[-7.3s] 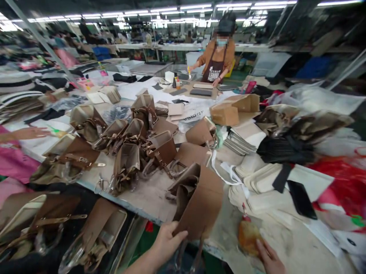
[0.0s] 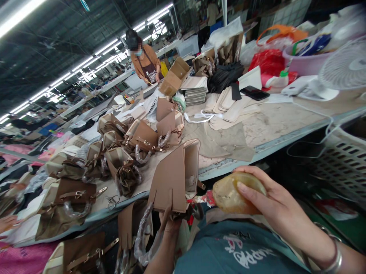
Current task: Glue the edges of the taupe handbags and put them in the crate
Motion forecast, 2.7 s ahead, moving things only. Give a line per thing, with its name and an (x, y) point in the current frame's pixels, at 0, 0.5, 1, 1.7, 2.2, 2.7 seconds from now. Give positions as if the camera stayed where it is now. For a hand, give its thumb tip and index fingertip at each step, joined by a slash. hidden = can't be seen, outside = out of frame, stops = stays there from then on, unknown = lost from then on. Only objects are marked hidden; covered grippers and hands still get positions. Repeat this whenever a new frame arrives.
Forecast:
amber glue squeeze bottle with red nozzle: (237, 193) (242, 195) (242, 193) (245, 204) (244, 204) (237, 188)
right hand: (240, 185)/(235, 173) (243, 187)/(238, 175) (244, 188)/(240, 175) (253, 211)/(249, 194) (253, 206)/(246, 189) (242, 189)/(233, 175)

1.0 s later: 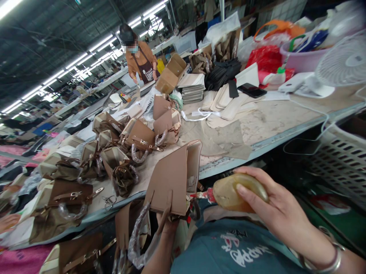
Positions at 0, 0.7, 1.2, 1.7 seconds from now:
amber glue squeeze bottle with red nozzle: (237, 193) (240, 203) (239, 203) (232, 187)
left hand: (165, 202)/(165, 194) (161, 196)/(164, 190) unknown
right hand: (239, 188)/(235, 174) (248, 210)/(243, 193) (248, 205)/(241, 188) (237, 188)/(228, 174)

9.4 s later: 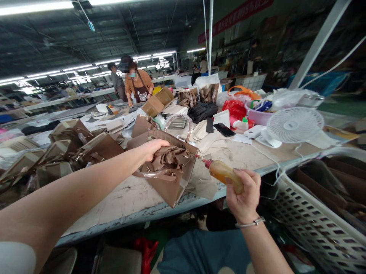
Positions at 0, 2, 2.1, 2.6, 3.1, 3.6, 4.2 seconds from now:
amber glue squeeze bottle with red nozzle: (225, 174) (225, 176) (225, 176) (225, 180) (221, 181) (217, 188) (212, 189)
right hand: (229, 178)/(233, 170) (229, 176)/(233, 169) (229, 176)/(232, 169) (228, 180)/(231, 173) (225, 181)/(226, 174) (221, 187)/(222, 179) (216, 188)/(216, 181)

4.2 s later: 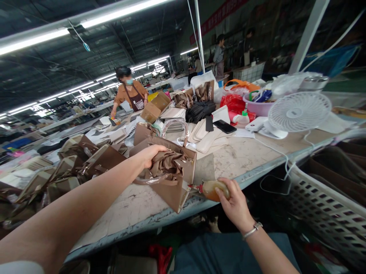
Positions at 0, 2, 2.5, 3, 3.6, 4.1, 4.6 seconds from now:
taupe handbag: (169, 170) (167, 170) (149, 167) (153, 186) (157, 206) (156, 200) (151, 203)
amber glue squeeze bottle with red nozzle: (215, 191) (216, 192) (241, 184) (239, 173) (230, 174) (223, 175) (223, 175)
left hand: (169, 152)/(172, 154) (166, 152)/(169, 153) (152, 158)/(152, 156) unknown
right hand: (219, 189)/(218, 182) (217, 190)/(219, 183) (245, 184)/(242, 178) (242, 176)/(238, 176) (229, 170)/(238, 169) (209, 189)/(210, 188) (158, 221)/(159, 222)

